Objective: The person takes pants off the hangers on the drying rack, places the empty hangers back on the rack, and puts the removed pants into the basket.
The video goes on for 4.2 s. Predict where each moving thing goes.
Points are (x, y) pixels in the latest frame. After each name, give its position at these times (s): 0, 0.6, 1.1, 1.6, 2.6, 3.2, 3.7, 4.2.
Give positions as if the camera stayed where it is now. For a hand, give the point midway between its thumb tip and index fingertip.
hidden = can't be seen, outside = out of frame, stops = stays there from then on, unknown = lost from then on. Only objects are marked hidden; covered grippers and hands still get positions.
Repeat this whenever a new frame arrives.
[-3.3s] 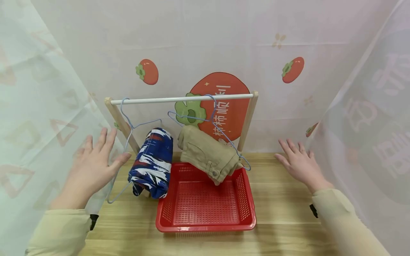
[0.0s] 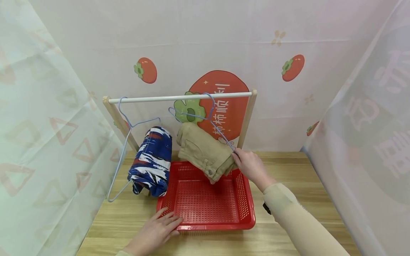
khaki pants: (205, 152) (213, 154) (219, 156) (223, 156) (227, 159) (225, 160) (221, 157) (212, 154)
light blue wire hanger: (210, 119) (214, 118) (218, 119) (220, 119) (225, 120) (223, 126) (219, 129) (221, 129)
left hand: (178, 227) (181, 227) (181, 227) (182, 227) (195, 200) (220, 184) (231, 182) (238, 180)
right hand: (232, 158) (239, 154) (242, 152) (246, 152) (255, 156) (251, 162) (247, 165) (243, 168)

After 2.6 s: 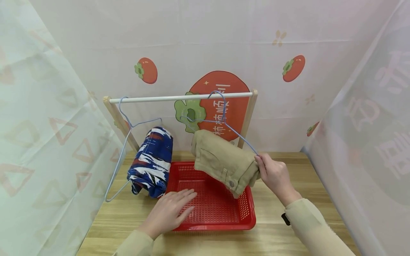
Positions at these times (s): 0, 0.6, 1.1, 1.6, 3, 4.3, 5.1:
khaki pants: (224, 162) (223, 163) (220, 160) (210, 156) (211, 159) (213, 169) (214, 173)
light blue wire hanger: (224, 122) (222, 128) (217, 132) (219, 131) (225, 130) (216, 138) (215, 140)
left hand: (193, 203) (218, 187) (229, 186) (237, 184) (223, 182) (209, 182) (203, 180)
right hand: (254, 160) (250, 166) (246, 169) (242, 172) (243, 172) (241, 178) (241, 179)

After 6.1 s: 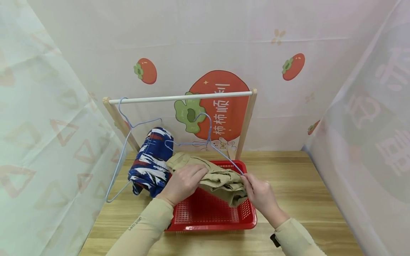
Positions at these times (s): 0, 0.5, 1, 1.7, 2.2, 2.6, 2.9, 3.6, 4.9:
khaki pants: (215, 178) (216, 176) (213, 170) (210, 168) (207, 170) (207, 174) (207, 174) (208, 176) (210, 173)
light blue wire hanger: (209, 142) (210, 146) (215, 147) (227, 143) (236, 137) (240, 128) (243, 124) (249, 117) (246, 117)
left hand: (202, 172) (203, 168) (200, 161) (194, 153) (195, 158) stops
right hand: (239, 181) (242, 183) (245, 183) (255, 181) (262, 175) (266, 169) (269, 164) (273, 158) (234, 188)

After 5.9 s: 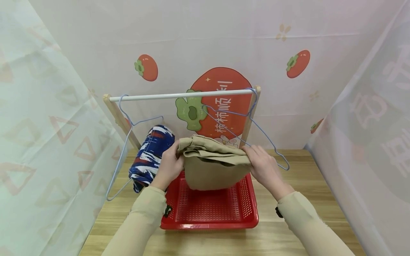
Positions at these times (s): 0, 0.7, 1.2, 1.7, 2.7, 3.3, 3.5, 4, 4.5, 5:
khaki pants: (213, 162) (207, 141) (205, 137) (206, 160) (208, 180) (209, 187) (208, 194) stops
left hand: (182, 147) (175, 129) (176, 122) (178, 150) (178, 187) (180, 193) (176, 199) (178, 192) (167, 177) (149, 160)
right hand: (241, 154) (237, 132) (234, 131) (230, 159) (226, 199) (227, 208) (230, 209) (235, 204) (240, 199) (240, 195)

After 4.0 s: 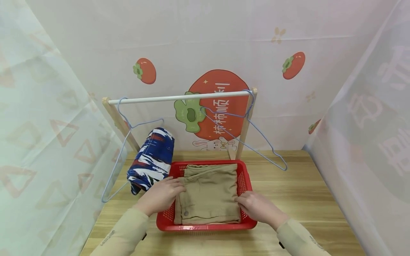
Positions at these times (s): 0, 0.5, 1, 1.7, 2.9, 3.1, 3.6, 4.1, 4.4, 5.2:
blue, white and red patterned pants: (152, 161) (152, 161) (152, 161) (152, 161) (157, 158) (158, 157) (162, 153) (166, 152) (161, 147) (155, 156)
light blue wire hanger: (131, 128) (131, 128) (131, 128) (131, 128) (135, 127) (137, 127) (142, 126) (148, 125) (153, 126) (164, 126)
left hand: (177, 193) (166, 178) (148, 161) (125, 149) (135, 159) (142, 158) (155, 157) (168, 152) (176, 150) (191, 151)
right hand: (233, 204) (238, 199) (239, 196) (236, 185) (231, 184) (229, 184) (216, 181) (205, 181) (197, 176) (199, 169)

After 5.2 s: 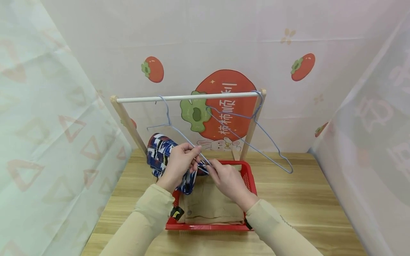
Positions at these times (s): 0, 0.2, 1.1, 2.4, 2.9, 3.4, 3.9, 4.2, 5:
blue, white and red patterned pants: (163, 156) (166, 156) (188, 158) (184, 158) (187, 162) (184, 162) (185, 164) (187, 164) (194, 153)
light blue wire hanger: (170, 125) (174, 125) (185, 125) (185, 125) (186, 125) (187, 125) (189, 125) (190, 126) (194, 123)
left hand: (197, 151) (200, 151) (197, 167) (196, 178) (180, 179) (176, 173) (177, 171) (177, 164) (174, 152)
right hand: (205, 169) (206, 167) (219, 159) (216, 163) (219, 162) (220, 162) (224, 160) (227, 156) (230, 153)

